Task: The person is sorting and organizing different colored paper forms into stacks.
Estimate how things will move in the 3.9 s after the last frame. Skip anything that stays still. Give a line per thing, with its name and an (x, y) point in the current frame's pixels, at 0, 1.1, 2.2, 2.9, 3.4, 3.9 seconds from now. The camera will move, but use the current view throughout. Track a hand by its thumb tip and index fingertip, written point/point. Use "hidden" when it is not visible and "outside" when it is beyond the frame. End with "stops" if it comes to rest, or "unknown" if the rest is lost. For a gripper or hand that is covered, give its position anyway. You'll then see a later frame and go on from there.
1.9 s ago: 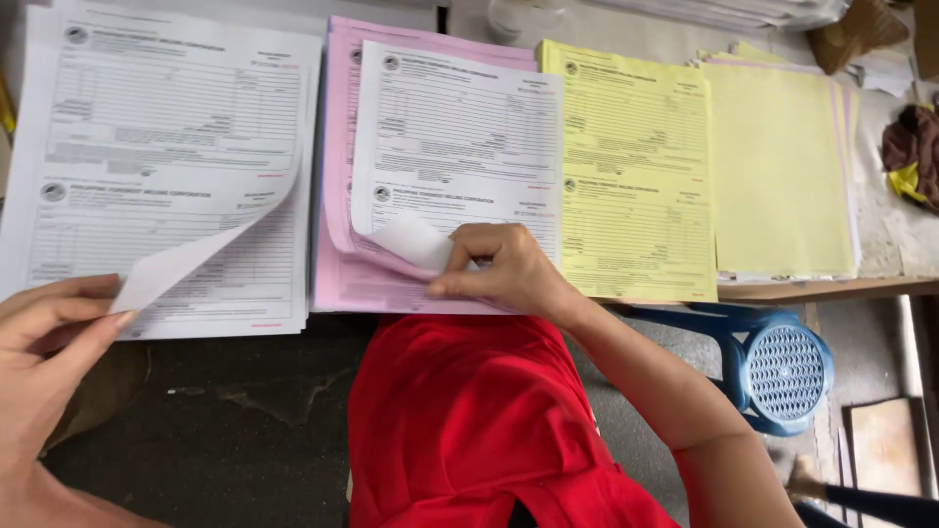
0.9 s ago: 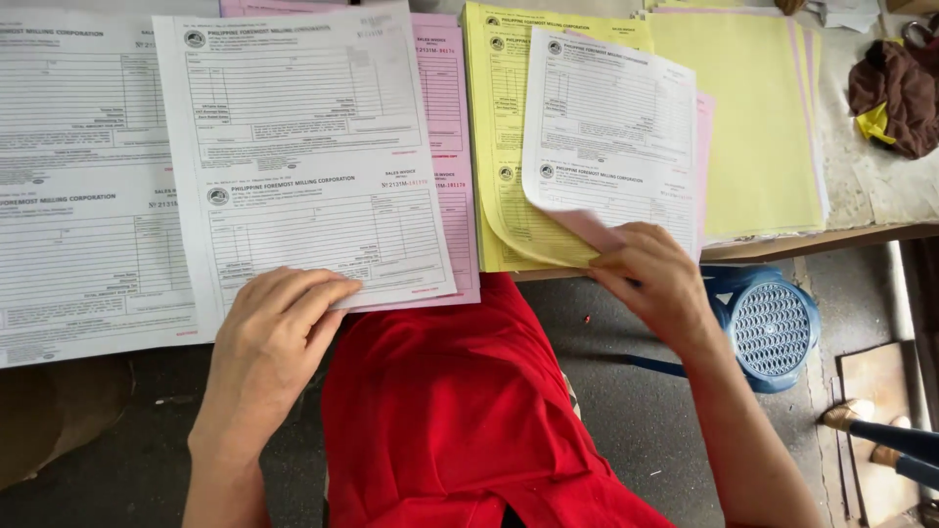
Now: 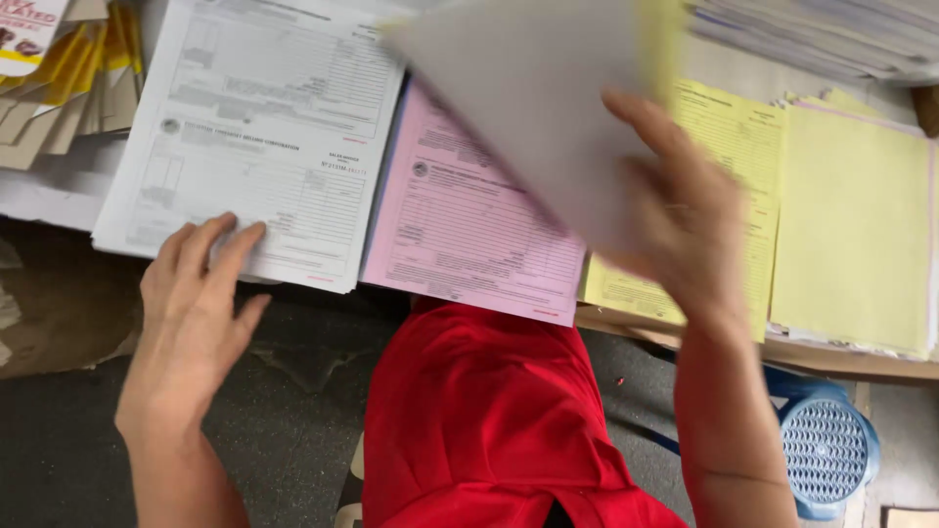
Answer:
bundle of white, pink and yellow forms: (543, 110) (528, 159) (718, 210) (632, 139) (712, 133) (738, 220)
white printed form: (257, 132) (281, 86) (434, 146) (477, 192) hidden hidden
white printed form: hidden (359, 135) (359, 135) (359, 135) (359, 135) (340, 151)
left hand: (269, 295)/(261, 227) (324, 225)/(352, 205) (444, 275)/(434, 264) (477, 300)/(502, 297) (223, 300)/(226, 227) (207, 288)/(208, 265)
right hand: (633, 182)/(626, 106) (532, 252)/(540, 243) (703, 337)/(710, 325) (597, 277)/(579, 237) (813, 224)/(856, 172) (698, 341)/(700, 326)

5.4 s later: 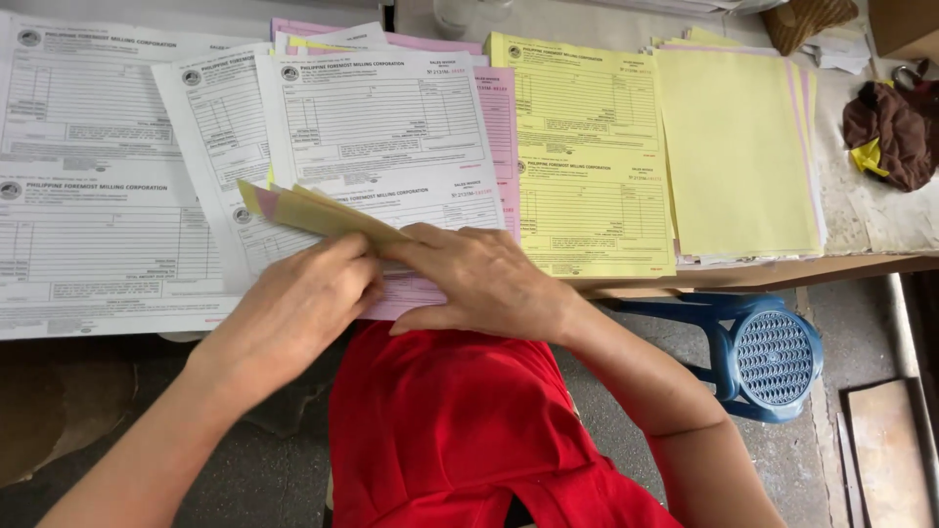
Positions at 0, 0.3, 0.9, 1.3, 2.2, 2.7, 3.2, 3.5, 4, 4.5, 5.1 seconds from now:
bundle of white, pink and yellow forms: (384, 161) (374, 157) (423, 79) (622, 138) (616, 151) (665, 119) (393, 172) (407, 77) (372, 174) (347, 142) (629, 126)
white printed form: (95, 176) (95, 176) (95, 176) (95, 176) (75, 178) (193, 164) (216, 166) hidden hidden hidden hidden
white printed form: hidden hidden hidden hidden hidden hidden (97, 173) (97, 173) (97, 173) (110, 180) (330, 159)
left hand: (375, 301)/(365, 292) (345, 318)/(366, 280) (261, 277)/(267, 216) (147, 322)/(129, 268) (87, 283)/(71, 270) (325, 288)/(347, 271) (368, 329)/(388, 306) (189, 344)/(170, 291) (108, 310)/(100, 300) (16, 325)/(24, 313) (392, 310)/(404, 274)
right hand: (406, 314)/(390, 252) (413, 264)/(393, 236) (526, 148)/(509, 117) (652, 260)/(652, 238) (653, 268)/(658, 256) (685, 223)/(687, 200) (411, 319)/(395, 276) (513, 167)/(494, 87) (403, 311)/(404, 292) (419, 232)/(427, 222) (659, 248)/(661, 204)

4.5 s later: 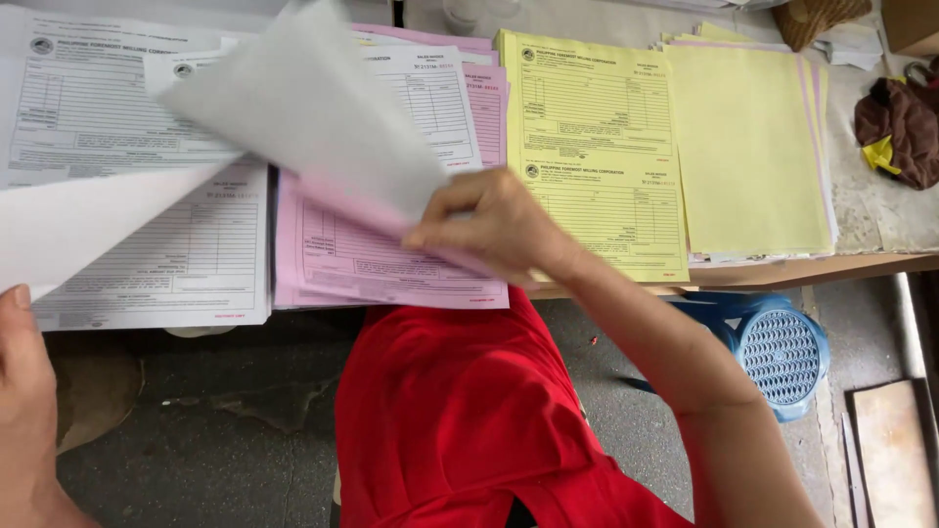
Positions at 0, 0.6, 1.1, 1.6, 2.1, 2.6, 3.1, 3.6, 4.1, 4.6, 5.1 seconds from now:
bundle of white, pink and yellow forms: (345, 147) (628, 124) (597, 159) (706, 93) (544, 153) (666, 74) (526, 104) (525, 90) (537, 67) (515, 79) (464, 123)
white printed form: (110, 191) (327, 166) (375, 161) (456, 159) (431, 164) hidden hidden hidden hidden hidden hidden
left hand: (22, 335)/(30, 323) (394, 313)/(405, 278) (384, 295)/(374, 284) (477, 288)/(513, 259) (570, 261)/(565, 259) (617, 154)/(651, 55) (381, 130)/(287, 28) (300, 81)/(246, 25) (371, 150)/(314, 91) (349, 134)/(330, 99) (344, 164)/(241, 77)
right hand: (419, 235)/(426, 225) (661, 246)/(662, 202) (615, 287)/(623, 274) (802, 131)/(795, 73) (647, 204)/(627, 185) (742, 99)/(726, 64) (676, 149)/(771, 107) (826, 63)/outside (722, 153)/(789, 120) (701, 140)/(750, 95) (634, 152)/(662, 114)

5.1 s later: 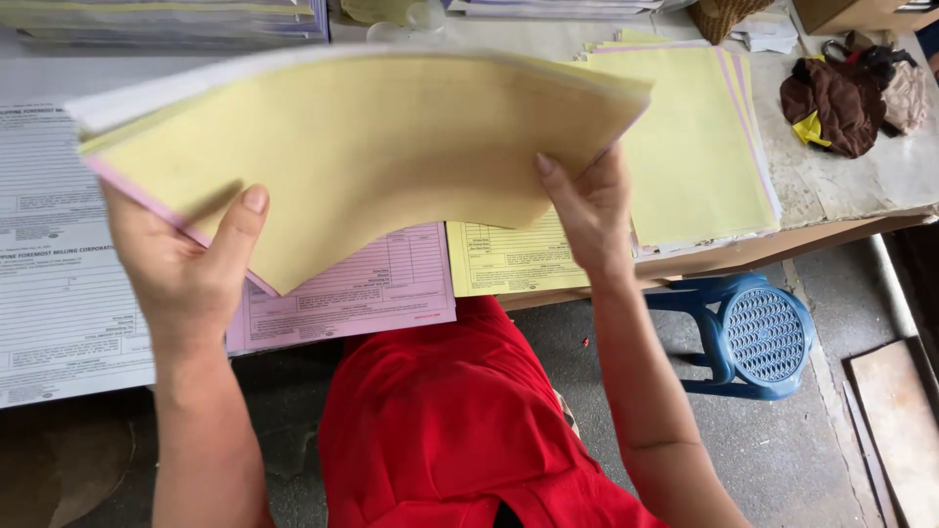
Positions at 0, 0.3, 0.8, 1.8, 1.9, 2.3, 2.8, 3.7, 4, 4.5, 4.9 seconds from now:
bundle of white, pink and yellow forms: (381, 154) (604, 131) (695, 139) stops
bundle of white, pink and yellow forms: hidden hidden (78, 232) (70, 237) (58, 247) (213, 186) (350, 180) (474, 82) (539, 128) (567, 167) (545, 153)
left hand: (257, 208)/(142, 142) (168, 253)/(96, 219) (81, 321)/(77, 310) outside outside (138, 415)/(141, 379) (355, 415)/(370, 405) (532, 332)/(530, 325) (536, 328)/(530, 320) (483, 339)/(487, 319) (160, 393)/(166, 361)
right hand: (548, 161)/(568, 123) (695, 169)/(718, 141) (739, 164)/(780, 141) (89, 338)/(112, 329) (110, 270)/(107, 253) (329, 319)/(301, 302) (385, 312)/(382, 301) (562, 170)/(563, 151) (562, 263)/(562, 259) (572, 279)/(571, 261) (580, 247)/(582, 235)

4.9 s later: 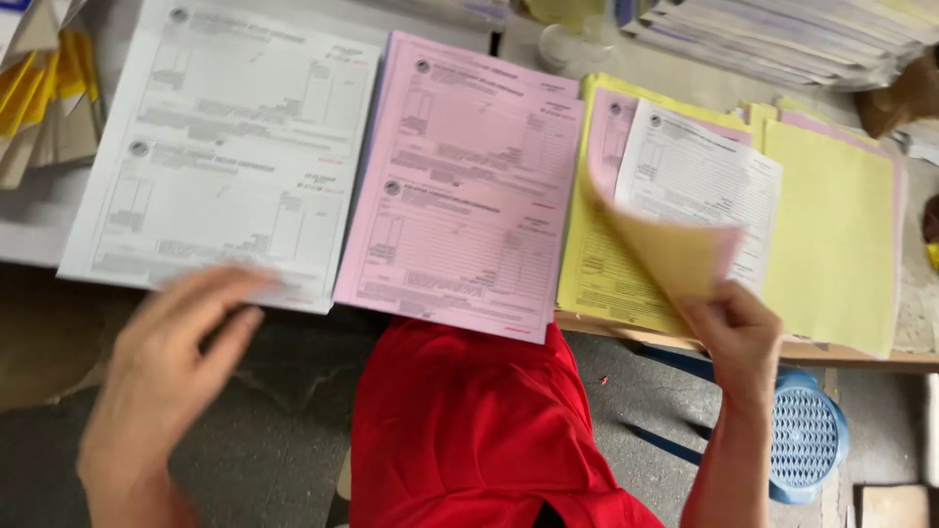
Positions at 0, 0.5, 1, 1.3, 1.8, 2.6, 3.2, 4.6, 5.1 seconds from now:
bundle of white, pink and yellow forms: (682, 205) (312, 149) (294, 177) (399, 72) (512, 200) (783, 169) (710, 211) (733, 202) (694, 202)
white printed form: hidden hidden hidden (206, 170) (213, 166) (445, 175) (433, 163) hidden hidden
left hand: (268, 329)/(281, 299) (189, 310)/(192, 287) (191, 307)/(172, 259) (185, 297)/(181, 278) (130, 261)/(127, 249) (414, 315)/(430, 293) (413, 290)/(396, 281) (425, 332)/(445, 296) (194, 304)/(197, 256)
right hand: (681, 306)/(687, 295) (286, 294)/(258, 250) (275, 234)/(293, 224) (494, 96)/(430, 33) (485, 326)/(479, 307) (747, 270)/(757, 268) (668, 323)/(677, 315) (702, 332)/(719, 311) (695, 321)/(705, 319)

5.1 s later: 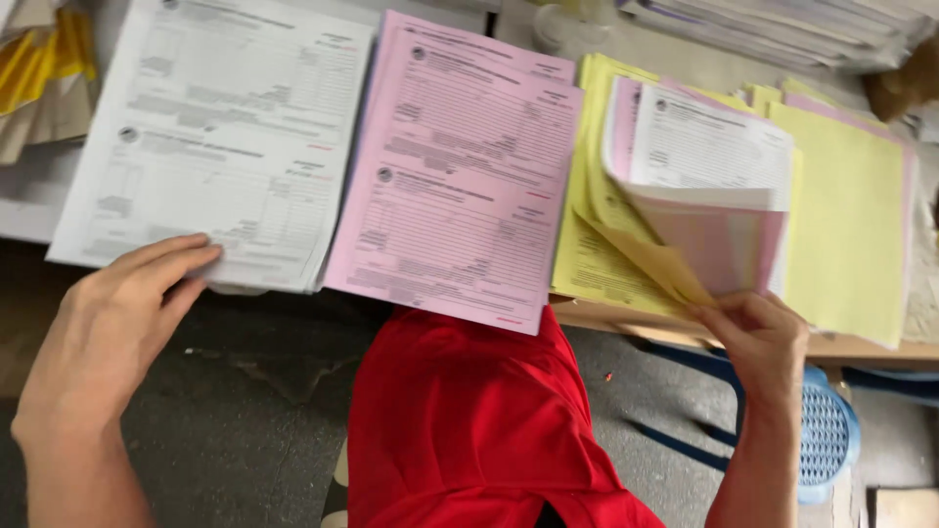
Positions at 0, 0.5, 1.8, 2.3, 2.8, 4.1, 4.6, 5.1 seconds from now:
bundle of white, pink and yellow forms: (701, 191) (705, 194) (688, 200) (677, 194) (833, 193) (734, 199) (719, 169) (712, 194)
white printed form: (220, 139) (232, 148) (277, 121) (434, 170) (474, 126) hidden hidden hidden
white printed form: hidden hidden hidden (280, 135) (280, 135) (173, 131) (190, 146) (403, 169)
left hand: (198, 291)/(200, 244) (190, 287)/(190, 262) (282, 255)/(318, 229) (413, 294)/(407, 282) (476, 234)/(516, 210) (199, 279)/(207, 230) (281, 232)/(315, 206) (435, 304)/(431, 299)
right hand: (702, 311)/(712, 310) (729, 280)/(726, 283) (716, 278)/(711, 284) (700, 279)/(695, 277) (863, 255)/outside (778, 278)/(823, 224) (738, 261)/(750, 230) (725, 264)/(733, 239)

